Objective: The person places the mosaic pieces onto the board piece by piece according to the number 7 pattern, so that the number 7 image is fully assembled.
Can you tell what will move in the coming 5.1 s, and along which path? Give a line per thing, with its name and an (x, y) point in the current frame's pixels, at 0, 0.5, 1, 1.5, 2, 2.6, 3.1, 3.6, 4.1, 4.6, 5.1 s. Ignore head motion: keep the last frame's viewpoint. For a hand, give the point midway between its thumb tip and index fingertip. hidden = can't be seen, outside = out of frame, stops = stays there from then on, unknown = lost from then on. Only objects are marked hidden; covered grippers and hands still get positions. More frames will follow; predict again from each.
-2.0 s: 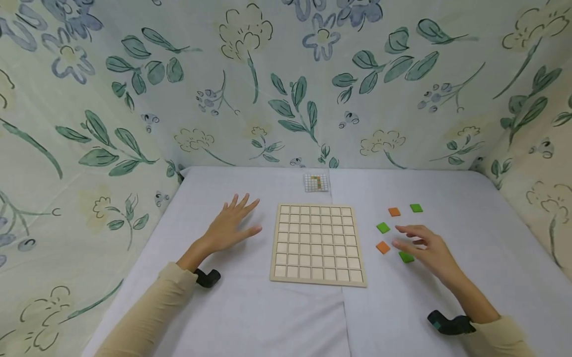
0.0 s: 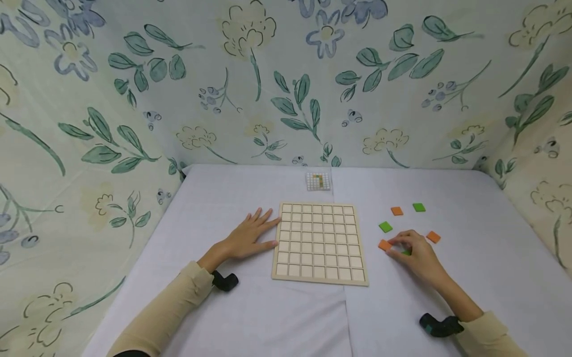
orange square mosaic tile: (385, 245) (387, 236) (373, 224) (348, 216) (331, 213) (312, 213) (306, 217) stops
right hand: (395, 250) (396, 240) (382, 227) (356, 218) (338, 214) (320, 214) (314, 217) (314, 217) (314, 216) (331, 208) (360, 209)

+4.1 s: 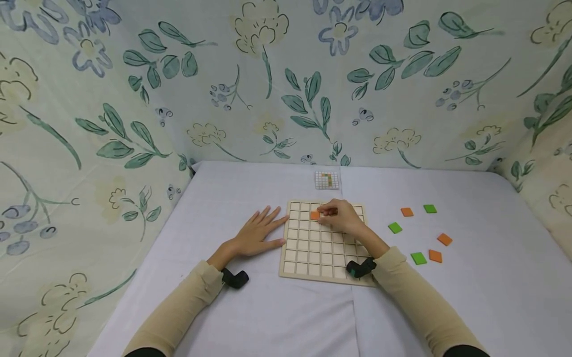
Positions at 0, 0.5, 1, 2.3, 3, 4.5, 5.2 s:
green square mosaic tile: (395, 227) (395, 227) (395, 227) (395, 227) (396, 228) (389, 218) (361, 210)
right hand: (323, 216) (340, 208) (370, 209) (405, 227) (404, 231) (397, 221) (370, 213)

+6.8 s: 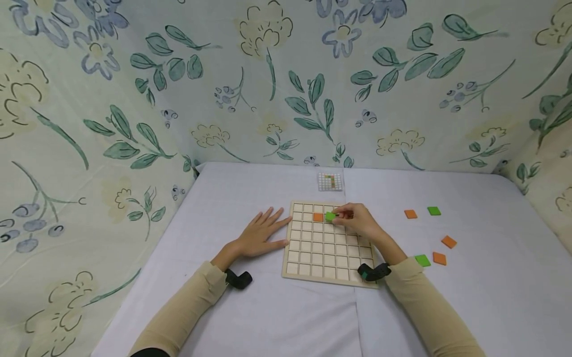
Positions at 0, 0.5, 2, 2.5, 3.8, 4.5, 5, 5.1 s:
right hand: (337, 218) (337, 219) (360, 209) (384, 208) (418, 212) stops

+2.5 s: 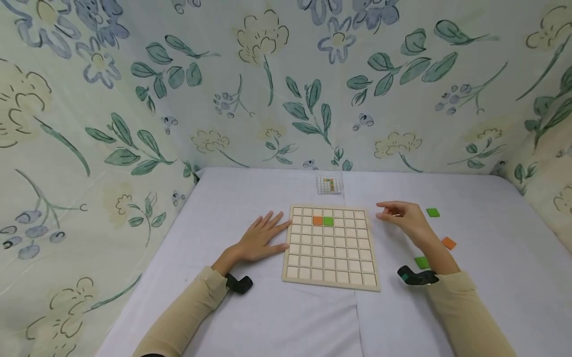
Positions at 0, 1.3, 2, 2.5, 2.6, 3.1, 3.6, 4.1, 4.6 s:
orange square mosaic tile: (409, 215) (409, 215) (409, 215) (409, 215) (408, 215) (408, 214) (406, 211) (395, 210) (379, 210)
right hand: (382, 210) (416, 214) (417, 216) (417, 217) (417, 217) (417, 217) (415, 213) (404, 212) (388, 213)

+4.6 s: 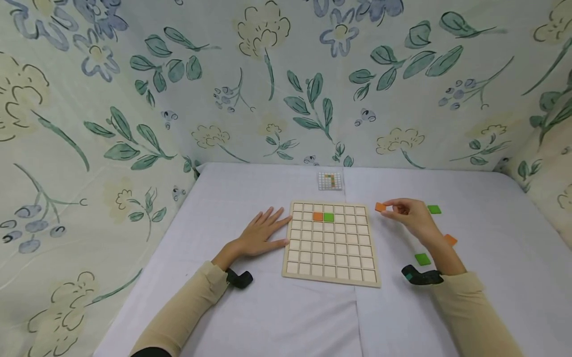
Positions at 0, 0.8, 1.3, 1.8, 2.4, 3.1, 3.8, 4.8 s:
orange square mosaic tile: (381, 207) (354, 213) (345, 216) (340, 217) stops
right hand: (390, 210) (362, 215) (352, 217) (347, 218) (347, 218) (353, 213) (378, 222) (426, 250)

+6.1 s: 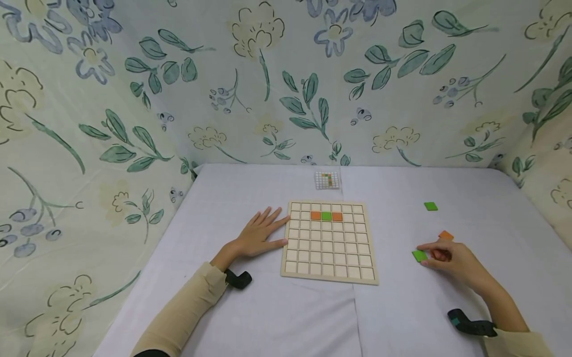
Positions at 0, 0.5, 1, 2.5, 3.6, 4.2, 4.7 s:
green square mosaic tile: (419, 256) (420, 256) (418, 257) (390, 230) (351, 222) (342, 223) (338, 225)
right hand: (427, 258) (428, 258) (427, 260) (397, 234) (358, 225) (348, 225) (345, 227)

